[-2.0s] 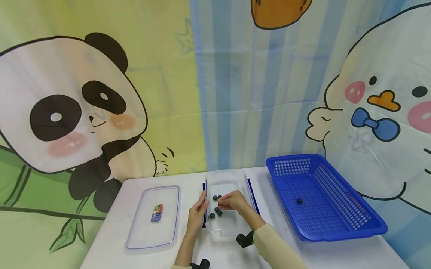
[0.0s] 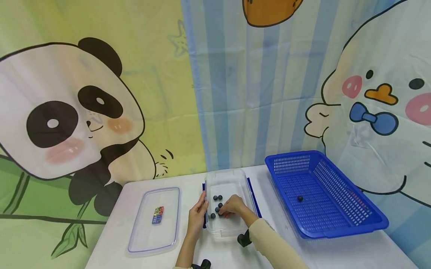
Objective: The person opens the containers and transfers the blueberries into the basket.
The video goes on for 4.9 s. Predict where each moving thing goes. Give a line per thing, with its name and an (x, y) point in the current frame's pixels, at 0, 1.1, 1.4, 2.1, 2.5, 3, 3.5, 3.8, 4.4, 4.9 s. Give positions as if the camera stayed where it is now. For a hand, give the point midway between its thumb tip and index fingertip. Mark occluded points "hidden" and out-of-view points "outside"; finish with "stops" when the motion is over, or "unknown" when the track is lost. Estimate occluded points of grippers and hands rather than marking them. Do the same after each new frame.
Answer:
blueberry: (220, 214) (261, 180) (296, 183) (305, 197) stops
right hand: (219, 214) (263, 179) (295, 182) (307, 197) (308, 198) (297, 185) (231, 186) (214, 204) (213, 212) (211, 214)

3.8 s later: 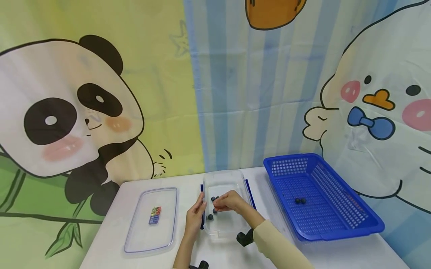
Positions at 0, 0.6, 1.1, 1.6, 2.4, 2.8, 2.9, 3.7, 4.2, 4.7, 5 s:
blueberry: (210, 217) (210, 217) (210, 217) (209, 217) (222, 195) (268, 177) (279, 178) (293, 192) stops
right hand: (212, 205) (212, 213) (210, 215) (208, 217) (222, 193) (268, 177) (279, 177) (295, 192) unknown

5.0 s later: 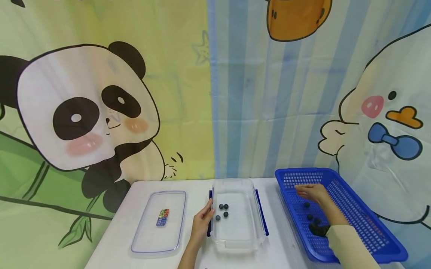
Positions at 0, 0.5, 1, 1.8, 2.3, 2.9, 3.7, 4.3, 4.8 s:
right hand: (295, 188) (256, 188) (227, 203) (218, 210) (218, 215) (217, 217) (216, 219) stops

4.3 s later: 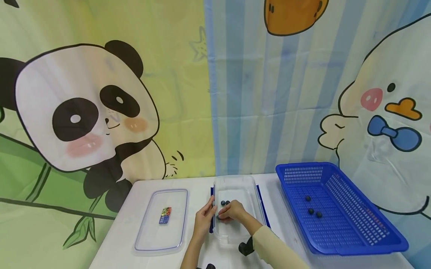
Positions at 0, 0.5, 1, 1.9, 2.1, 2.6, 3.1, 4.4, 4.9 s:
blueberry: (219, 217) (219, 218) (219, 211) (254, 191) (269, 187) (295, 182) (303, 193) (303, 205) (299, 206)
right hand: (217, 217) (217, 217) (218, 211) (256, 192) (270, 188) (296, 183) (304, 196) (304, 206) (305, 206)

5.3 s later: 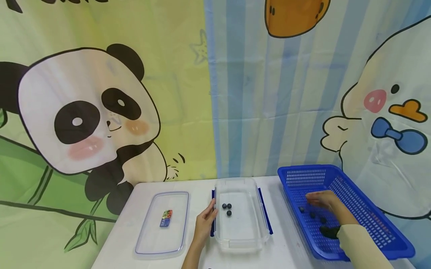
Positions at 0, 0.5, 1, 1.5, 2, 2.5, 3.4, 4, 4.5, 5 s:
right hand: (307, 198) (279, 189) (245, 199) (229, 207) (229, 211) (230, 212) (228, 213) (228, 214) (229, 214) (232, 205)

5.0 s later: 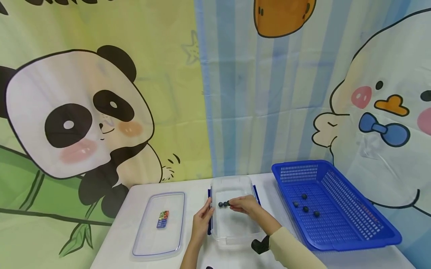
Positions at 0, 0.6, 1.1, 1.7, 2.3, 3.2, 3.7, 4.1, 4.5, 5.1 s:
blueberry: (228, 203) (255, 190) (285, 187) (301, 195) (302, 210) (299, 213) stops
right hand: (228, 203) (256, 191) (286, 187) (303, 196) (305, 211) (301, 205) (264, 183) (229, 183) (223, 194) (226, 199)

